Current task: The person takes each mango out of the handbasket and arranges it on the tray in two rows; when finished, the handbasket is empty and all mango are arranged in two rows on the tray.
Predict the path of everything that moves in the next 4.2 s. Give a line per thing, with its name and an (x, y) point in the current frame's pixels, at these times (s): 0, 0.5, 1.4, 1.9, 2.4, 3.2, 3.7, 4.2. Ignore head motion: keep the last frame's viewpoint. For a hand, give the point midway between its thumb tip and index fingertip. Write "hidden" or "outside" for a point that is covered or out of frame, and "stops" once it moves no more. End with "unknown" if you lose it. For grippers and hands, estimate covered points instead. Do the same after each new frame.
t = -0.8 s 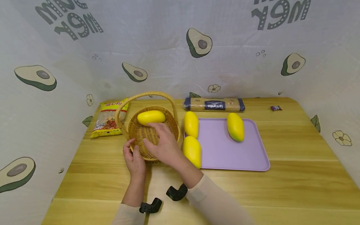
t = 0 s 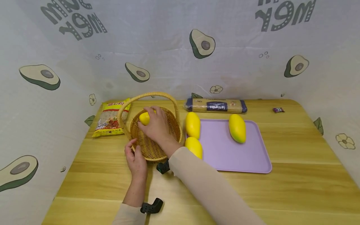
yellow mango: (150, 117) (149, 118) (148, 121) (148, 121) (148, 121) (146, 116) (148, 128) (155, 144)
right hand: (147, 115) (148, 117) (150, 120) (151, 120) (151, 120) (150, 116) (152, 124) (158, 144)

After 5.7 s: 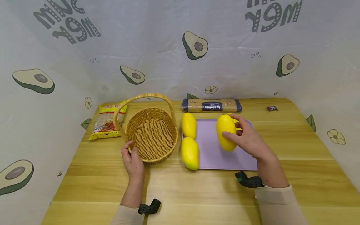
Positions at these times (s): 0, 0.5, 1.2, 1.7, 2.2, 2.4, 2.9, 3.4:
yellow mango: (226, 133) (233, 139) (237, 151) (236, 154) (237, 155) (237, 154) (236, 154) (233, 154)
right hand: (232, 124) (236, 129) (236, 140) (234, 145) (237, 147) stops

